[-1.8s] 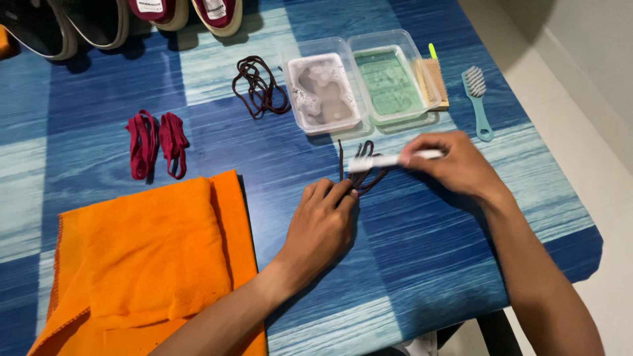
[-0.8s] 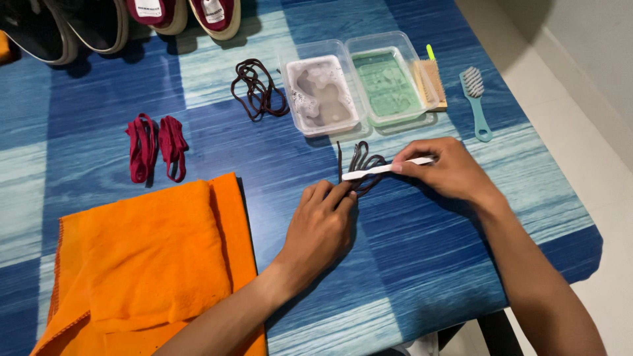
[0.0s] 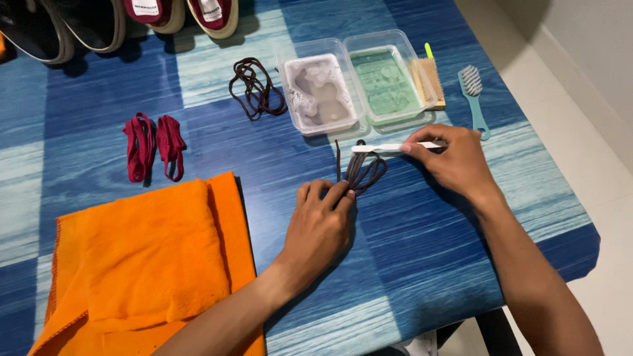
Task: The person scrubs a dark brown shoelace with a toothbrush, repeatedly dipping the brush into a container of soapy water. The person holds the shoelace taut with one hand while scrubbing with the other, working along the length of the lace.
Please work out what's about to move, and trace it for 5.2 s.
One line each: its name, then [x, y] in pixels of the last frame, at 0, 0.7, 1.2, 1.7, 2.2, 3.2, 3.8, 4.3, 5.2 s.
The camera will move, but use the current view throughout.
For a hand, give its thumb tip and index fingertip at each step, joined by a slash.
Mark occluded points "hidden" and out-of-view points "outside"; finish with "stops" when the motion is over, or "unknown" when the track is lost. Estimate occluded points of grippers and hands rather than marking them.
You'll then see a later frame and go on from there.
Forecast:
white toothbrush: [398, 147] [383, 160] [386, 165] [388, 160] [394, 152] [401, 163] [393, 167] [384, 177] [395, 165]
dark brown shoelace: [361, 171] [362, 174] [362, 177] [362, 176] [362, 175] [347, 172] stops
left hand: [346, 203]/[353, 195] [353, 201]/[355, 195] [351, 201]/[354, 196] [351, 201]/[354, 195] [352, 201]/[353, 196] [345, 199]/[341, 204] stops
right hand: [404, 148]/[406, 140] [391, 162]/[392, 153] [394, 169]/[391, 159] [399, 167]/[396, 157] [401, 155]/[401, 146] [409, 164]/[404, 154] [402, 169]/[398, 161] [392, 181]/[386, 172] [406, 169]/[400, 157]

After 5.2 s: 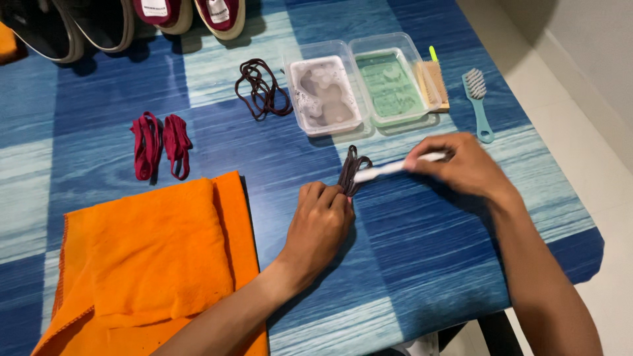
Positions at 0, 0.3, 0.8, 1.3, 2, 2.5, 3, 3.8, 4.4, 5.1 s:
white toothbrush: [400, 166] [416, 139] [359, 160] [367, 149] [399, 160] [424, 122] [423, 104] [427, 123] [409, 165] [411, 163]
dark brown shoelace: [350, 171] [353, 174] [371, 185] [359, 189] [351, 173] [361, 174] [376, 177] stops
left hand: [348, 200]/[344, 205] [349, 201]/[343, 206] [355, 209]/[357, 208] [347, 207]/[350, 188] [362, 209]/[360, 194] [368, 215]/[363, 195] [359, 214]/[365, 199] [368, 214]/[368, 198] [361, 205]/[366, 199] [362, 206]/[366, 199]
right hand: [410, 170]/[405, 159] [424, 142]/[423, 132] [371, 166]/[373, 170] [379, 165]/[379, 176] [403, 161]/[407, 165] [433, 125]/[435, 111] [430, 106]/[429, 102] [437, 129]/[436, 125] [412, 170]/[415, 161] [411, 170]/[415, 162]

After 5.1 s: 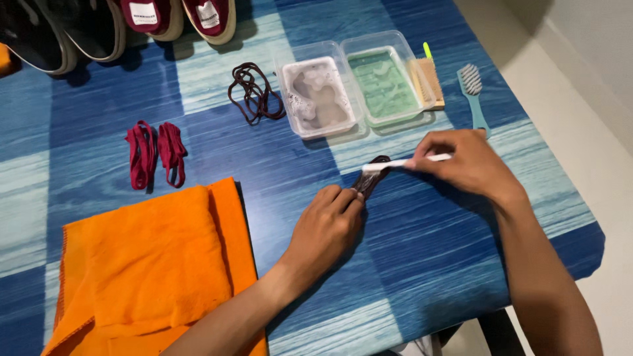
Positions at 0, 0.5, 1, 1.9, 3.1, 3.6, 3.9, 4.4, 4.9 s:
white toothbrush: [407, 162] [408, 160] [402, 162] [406, 163] [398, 173] [396, 174] [399, 171] [395, 174] [399, 164]
dark brown shoelace: [369, 179] [370, 178] [368, 179] [364, 179] [360, 174] [359, 173] stops
left hand: [358, 207]/[362, 200] [359, 205]/[362, 200] [360, 205]/[362, 201] [353, 207]/[356, 206] [351, 204]/[355, 202] [352, 204]/[354, 202] [353, 205]/[350, 205] stops
right hand: [407, 169]/[411, 161] [411, 165]/[416, 159] [404, 169]/[407, 162] [409, 169]/[410, 162] [403, 181]/[408, 172] [402, 182]/[406, 172] [405, 179]/[410, 170] [398, 182]/[406, 172] [402, 171]/[404, 162]

